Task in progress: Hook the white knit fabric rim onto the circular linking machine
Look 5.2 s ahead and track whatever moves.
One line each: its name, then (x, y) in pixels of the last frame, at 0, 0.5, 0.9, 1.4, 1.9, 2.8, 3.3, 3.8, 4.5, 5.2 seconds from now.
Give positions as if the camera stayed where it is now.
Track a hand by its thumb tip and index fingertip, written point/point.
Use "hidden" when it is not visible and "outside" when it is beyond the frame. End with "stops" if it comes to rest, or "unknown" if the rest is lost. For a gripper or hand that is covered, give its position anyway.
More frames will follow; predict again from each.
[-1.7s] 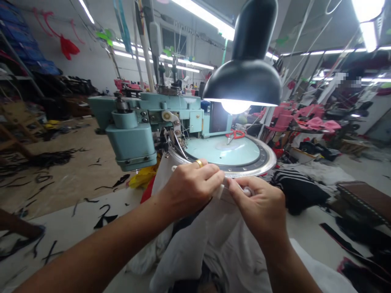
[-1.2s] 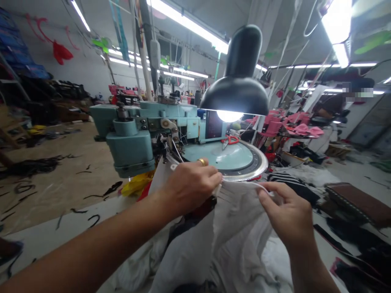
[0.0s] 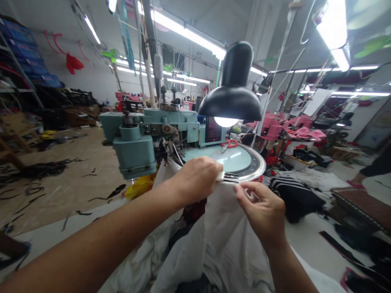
white knit fabric: (220, 236) (219, 236) (225, 235) (243, 231) (249, 224) (265, 217) (260, 216) (246, 215) (234, 232) (263, 262)
white-handled three-pronged tool: (225, 177) (226, 176) (229, 175) (225, 205) (230, 196) (241, 188) (240, 186) (261, 182) outside outside
left hand: (214, 175)/(213, 181) (213, 175)/(215, 180) (223, 173)/(218, 178) (236, 197)/(233, 210) (240, 197)/(241, 207) (250, 185)/(250, 197) (252, 184)/(251, 195) (271, 175)/(266, 187) outside outside
right hand: (238, 186)/(237, 187) (237, 186)/(236, 189) (245, 187)/(245, 188) (249, 188)/(246, 186) (258, 194)/(252, 191) (260, 184)/(258, 183) (260, 180)/(259, 181) (266, 169)/(264, 169) (338, 292)/(331, 282) unknown

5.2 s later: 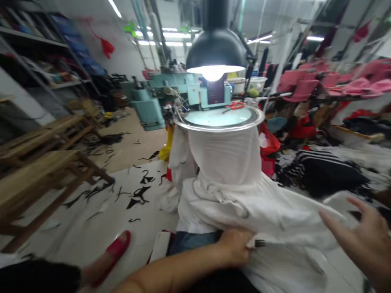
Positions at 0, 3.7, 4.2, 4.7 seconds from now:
white knit fabric: (244, 199) (196, 165) (178, 147) (181, 147)
white-handled three-pronged tool: (254, 243) (190, 161) (170, 137) (168, 135)
left hand: (254, 253)/(255, 247) (186, 159)/(187, 158) (174, 134)/(178, 135) (175, 131)/(178, 128)

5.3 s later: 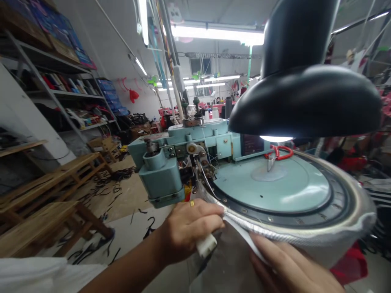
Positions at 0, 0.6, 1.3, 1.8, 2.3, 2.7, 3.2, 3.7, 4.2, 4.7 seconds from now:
white knit fabric: (232, 265) (233, 267) (237, 274) outside outside outside outside outside outside outside
white-handled three-pronged tool: (207, 246) (209, 245) (224, 246) (224, 249) (229, 253) (231, 242) (237, 244) (224, 232) (227, 235) (232, 242)
left hand: (220, 230)/(227, 223) (222, 232)/(229, 222) (220, 227)/(232, 215) (218, 225)/(230, 218) (223, 228)/(233, 223) (225, 225)/(238, 225) (233, 227)/(241, 227) (222, 218)/(232, 221) (222, 221)/(231, 222) (227, 227)/(231, 222)
right hand: (258, 260)/(247, 236) (259, 262)/(245, 242) (273, 255)/(269, 253) (272, 266)/(266, 253) (289, 265)/(286, 259) (278, 272)/(271, 256) (282, 263)/(279, 254) (264, 269)/(254, 260) (259, 264)/(255, 244) (265, 249)/(266, 247)

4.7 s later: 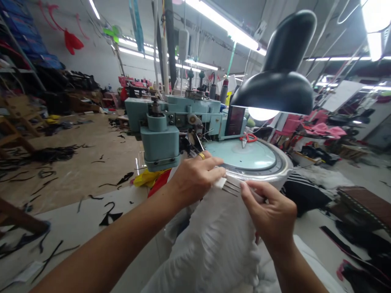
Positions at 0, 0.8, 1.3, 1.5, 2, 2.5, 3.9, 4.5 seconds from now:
white knit fabric: (217, 240) (216, 227) (221, 227) (222, 226) (227, 223) (242, 229) (251, 224) (257, 222)
white-handled three-pronged tool: (224, 184) (213, 179) (217, 177) (218, 177) (222, 178) (229, 184) (239, 185) (246, 181)
left hand: (221, 175)/(223, 173) (220, 176)/(220, 189) (225, 177)/(223, 192) (227, 176)/(224, 191) (233, 178)/(229, 194) (239, 182)/(237, 200) (252, 178)/(246, 196) (261, 181)/(254, 197)
right hand: (244, 186)/(244, 185) (235, 190)/(232, 184) (246, 185)/(243, 186) (247, 184)/(245, 186) (245, 181)/(244, 187) (260, 197)/(256, 191) (274, 200)/(270, 205) (272, 192)/(272, 194)

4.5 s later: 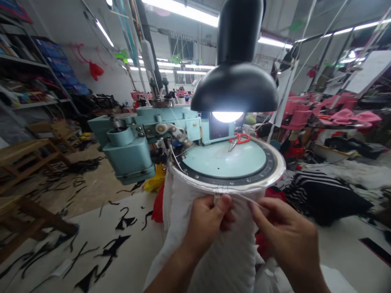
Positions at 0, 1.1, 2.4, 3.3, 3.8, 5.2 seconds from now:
white knit fabric: (226, 248) (219, 250) (236, 254) (243, 250) (261, 250) (190, 238)
white-handled three-pronged tool: (219, 197) (214, 198) (229, 198) (241, 198) (234, 199) (189, 197)
left hand: (230, 198)/(231, 215) (225, 195)/(225, 213) (241, 197)/(241, 216) (255, 194)/(252, 213) (249, 196)/(248, 212) (191, 194)/(200, 206)
right hand: (252, 209)/(254, 211) (256, 220)/(253, 220) (264, 196)/(266, 192) (275, 221)/(276, 226) (281, 199)/(280, 194) (212, 213)/(210, 217)

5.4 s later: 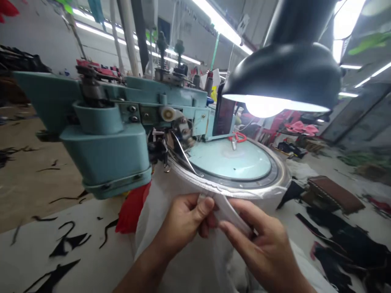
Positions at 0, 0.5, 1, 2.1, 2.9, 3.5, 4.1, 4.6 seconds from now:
white knit fabric: (208, 252) (210, 254) (224, 254) (215, 246) (224, 250) (258, 266) (260, 264) (263, 274)
white-handled three-pronged tool: (205, 199) (212, 200) (216, 209) (215, 197) (229, 202) (238, 202) (240, 201) (250, 184)
left hand: (214, 200)/(212, 226) (226, 197)/(223, 216) (221, 205)/(221, 224) (226, 196)/(222, 217) (242, 204)/(237, 223) (254, 203)/(246, 222) (254, 203)/(247, 223) (264, 193)/(250, 194)
right hand: (237, 229)/(228, 211) (259, 230)/(263, 238) (249, 209)/(242, 209) (265, 223)/(266, 232) (248, 209)/(249, 207) (274, 207)/(273, 205) (273, 206)/(270, 203) (277, 216)/(269, 208)

